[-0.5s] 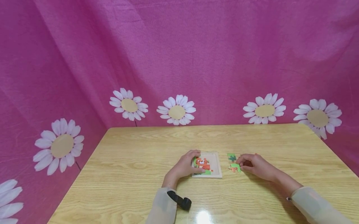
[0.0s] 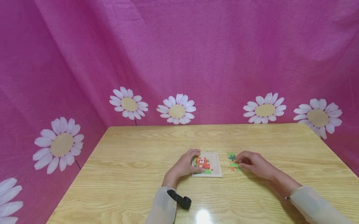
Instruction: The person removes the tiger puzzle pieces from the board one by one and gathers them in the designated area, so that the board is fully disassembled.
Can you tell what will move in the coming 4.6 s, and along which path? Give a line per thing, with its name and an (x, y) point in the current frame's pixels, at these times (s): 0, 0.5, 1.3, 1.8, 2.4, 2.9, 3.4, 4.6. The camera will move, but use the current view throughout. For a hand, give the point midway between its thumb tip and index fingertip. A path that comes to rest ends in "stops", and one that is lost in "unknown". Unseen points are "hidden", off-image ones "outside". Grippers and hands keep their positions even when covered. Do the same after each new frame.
orange puzzle piece with tiger eye: (205, 164) (205, 164) (205, 164) (205, 164) (205, 164) (204, 163) (205, 163) (221, 163)
right hand: (236, 161) (226, 159) (213, 158) (207, 159) (207, 158) (207, 157) (208, 156) (222, 157)

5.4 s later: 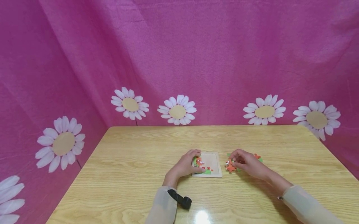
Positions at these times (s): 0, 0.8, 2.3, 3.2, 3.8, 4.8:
orange puzzle piece with tiger eye: (231, 166) (239, 167) (249, 168) stops
right hand: (231, 159) (240, 161) (248, 161) (248, 162) (244, 162) (214, 166)

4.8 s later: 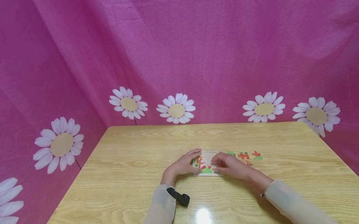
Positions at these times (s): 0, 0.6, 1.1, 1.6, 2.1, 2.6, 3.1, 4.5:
green grass edge puzzle piece: (207, 170) (207, 170) (206, 170) (207, 169) (209, 169) (211, 168) (218, 166) (240, 167)
right hand: (213, 164) (209, 164) (208, 166) (208, 165) (211, 164) (213, 163) (220, 162) (241, 161)

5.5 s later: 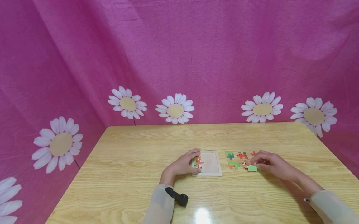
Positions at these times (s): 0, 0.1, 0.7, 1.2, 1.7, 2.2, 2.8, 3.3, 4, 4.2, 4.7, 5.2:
green grass edge puzzle piece: (252, 167) (254, 168) (260, 168) stops
right hand: (252, 161) (253, 161) (259, 162) (260, 161) (259, 161) (259, 161) (256, 161) (236, 159) (208, 158) (204, 157) (202, 156) (201, 154)

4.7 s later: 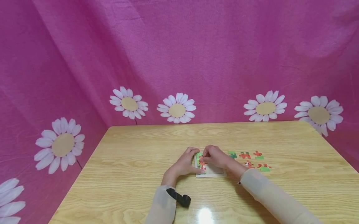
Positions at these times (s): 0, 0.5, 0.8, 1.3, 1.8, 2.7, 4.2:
green and orange corner puzzle piece: (200, 156) (200, 156) (200, 157) (200, 156) (201, 156) (212, 159) (234, 170)
right hand: (204, 156) (203, 154) (203, 154) (204, 153) (204, 152) (216, 155) (238, 167)

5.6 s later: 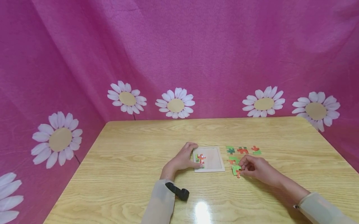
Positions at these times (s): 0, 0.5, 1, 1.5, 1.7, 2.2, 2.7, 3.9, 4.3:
tiger cheek edge puzzle piece: (201, 158) (201, 158) (201, 158) (201, 158) (201, 158) (200, 158) (200, 158) (205, 157) (211, 158)
right hand: (239, 167) (237, 166) (221, 159) (209, 156) (206, 155) (203, 155) (203, 155) (209, 154) (215, 155)

